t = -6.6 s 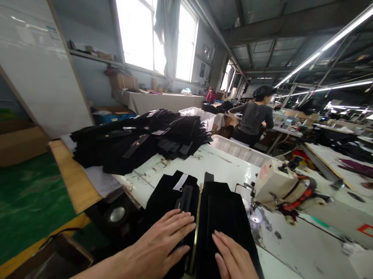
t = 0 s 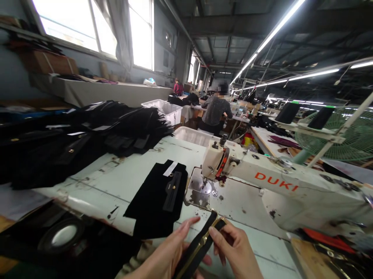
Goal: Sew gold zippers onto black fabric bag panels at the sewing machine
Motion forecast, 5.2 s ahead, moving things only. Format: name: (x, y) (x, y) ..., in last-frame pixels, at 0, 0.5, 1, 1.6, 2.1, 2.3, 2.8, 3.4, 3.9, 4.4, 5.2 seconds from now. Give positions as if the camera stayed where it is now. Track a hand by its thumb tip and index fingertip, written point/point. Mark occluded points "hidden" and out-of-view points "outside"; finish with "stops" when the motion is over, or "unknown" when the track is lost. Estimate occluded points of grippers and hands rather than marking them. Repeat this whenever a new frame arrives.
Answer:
black fabric panel with white label and gold clasp: (160, 198) (160, 198) (159, 197) (182, 207) (181, 201) (182, 200) (181, 197) (180, 194) stops
gold zipper on black tape: (200, 246) (201, 221) (202, 210) (202, 212) (203, 214) (203, 213) (203, 210) (203, 208) (203, 208) (203, 204) (203, 209)
left hand: (186, 218)/(200, 220) (201, 225)/(206, 233) (179, 176)/(184, 165) (197, 203)/(202, 185) (196, 215)/(205, 195) (196, 215)/(206, 194) (196, 216)/(209, 193) (197, 214)/(209, 192) (196, 206)/(207, 188) (194, 204)/(207, 187) (186, 195)/(185, 206)
right hand: (208, 227)/(210, 244) (206, 200)/(212, 212) (205, 203)/(200, 197) (210, 211)/(202, 201) (204, 209)/(202, 200) (205, 208)/(203, 201) (203, 213)/(201, 205) (202, 214)/(201, 199) (203, 206)/(203, 192) (203, 207)/(204, 190) (208, 239)/(201, 231)

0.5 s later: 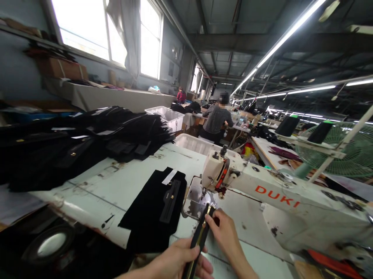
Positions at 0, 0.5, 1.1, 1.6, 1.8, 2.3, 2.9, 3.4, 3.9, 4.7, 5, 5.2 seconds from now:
black fabric panel with white label and gold clasp: (156, 208) (157, 207) (180, 219) (179, 213) (181, 211) (180, 209) (180, 205) (180, 202) (179, 202) (181, 203) (187, 203) (183, 201)
gold zipper on black tape: (200, 236) (201, 224) (201, 226) (202, 228) (202, 227) (202, 223) (202, 222) (202, 222) (202, 217) (203, 223) (232, 210) (208, 219)
left hand: (200, 241)/(205, 251) (179, 185)/(184, 174) (196, 216)/(202, 196) (195, 229)/(205, 207) (194, 229)/(206, 207) (195, 230)/(209, 206) (196, 229)/(209, 205) (195, 219)/(207, 199) (193, 216)/(207, 199) (186, 207)/(184, 219) (191, 199)/(184, 212) (188, 208)/(187, 218)
right hand: (206, 213)/(211, 227) (204, 216)/(199, 209) (210, 226)/(202, 214) (204, 222)/(201, 213) (204, 222)/(202, 214) (202, 228)/(200, 218) (201, 228)/(201, 211) (202, 219)/(203, 204) (203, 220)/(204, 201) (207, 257)/(200, 248) (249, 214)/(239, 218) (212, 247)/(206, 245)

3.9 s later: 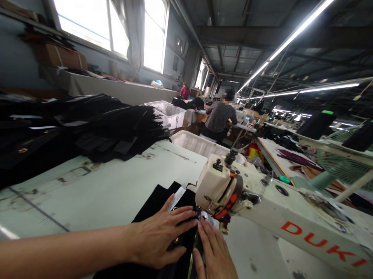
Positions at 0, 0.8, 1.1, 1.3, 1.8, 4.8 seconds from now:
black fabric panel with white label and gold clasp: (160, 229) (155, 244) (162, 253) (157, 245) (145, 255) hidden
gold zipper on black tape: (194, 248) (191, 276) (241, 258) (200, 273) (244, 262) (196, 240)
left hand: (179, 253)/(202, 225) (161, 256)/(160, 271) (170, 244)/(158, 264) (163, 262)/(163, 273) outside/(175, 277) unknown
right hand: (195, 250)/(198, 224) outside (274, 277)/(252, 272) outside outside/(256, 276) (205, 244)/(201, 227)

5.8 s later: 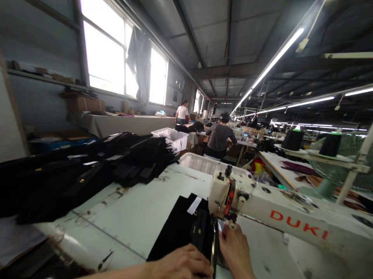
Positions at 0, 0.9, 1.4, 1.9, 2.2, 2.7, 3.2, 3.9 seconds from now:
black fabric panel with white label and gold clasp: hidden (184, 231) (188, 220) (191, 209) stops
gold zipper on black tape: (214, 246) (212, 248) (213, 241) (213, 240) (213, 238) (212, 240) (215, 242) (215, 242)
right hand: (224, 228)/(221, 231) (225, 257)/(212, 239) (225, 258)/(214, 242) (226, 257)/(215, 245) (229, 254)/(215, 244) (229, 254)/(217, 244) (227, 238)/(215, 226) (224, 238)/(213, 234)

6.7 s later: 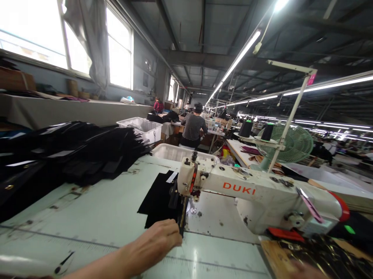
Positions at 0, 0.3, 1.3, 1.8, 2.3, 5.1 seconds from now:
pink thread snips: (311, 205) (304, 198) hidden hidden hidden hidden
left hand: (181, 242)/(179, 252) (180, 232)/(182, 238) (179, 202)/(178, 205) (179, 201)/(181, 203) (178, 201)/(179, 205) (180, 203)/(183, 203)

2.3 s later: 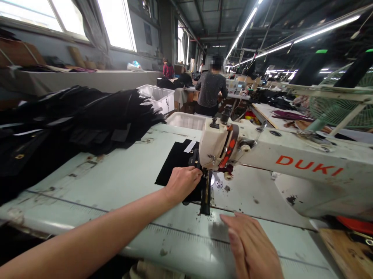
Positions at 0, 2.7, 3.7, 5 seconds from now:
right hand: (231, 226)/(220, 215) (249, 205)/(244, 195) (212, 173)/(211, 174) (217, 172)/(219, 176)

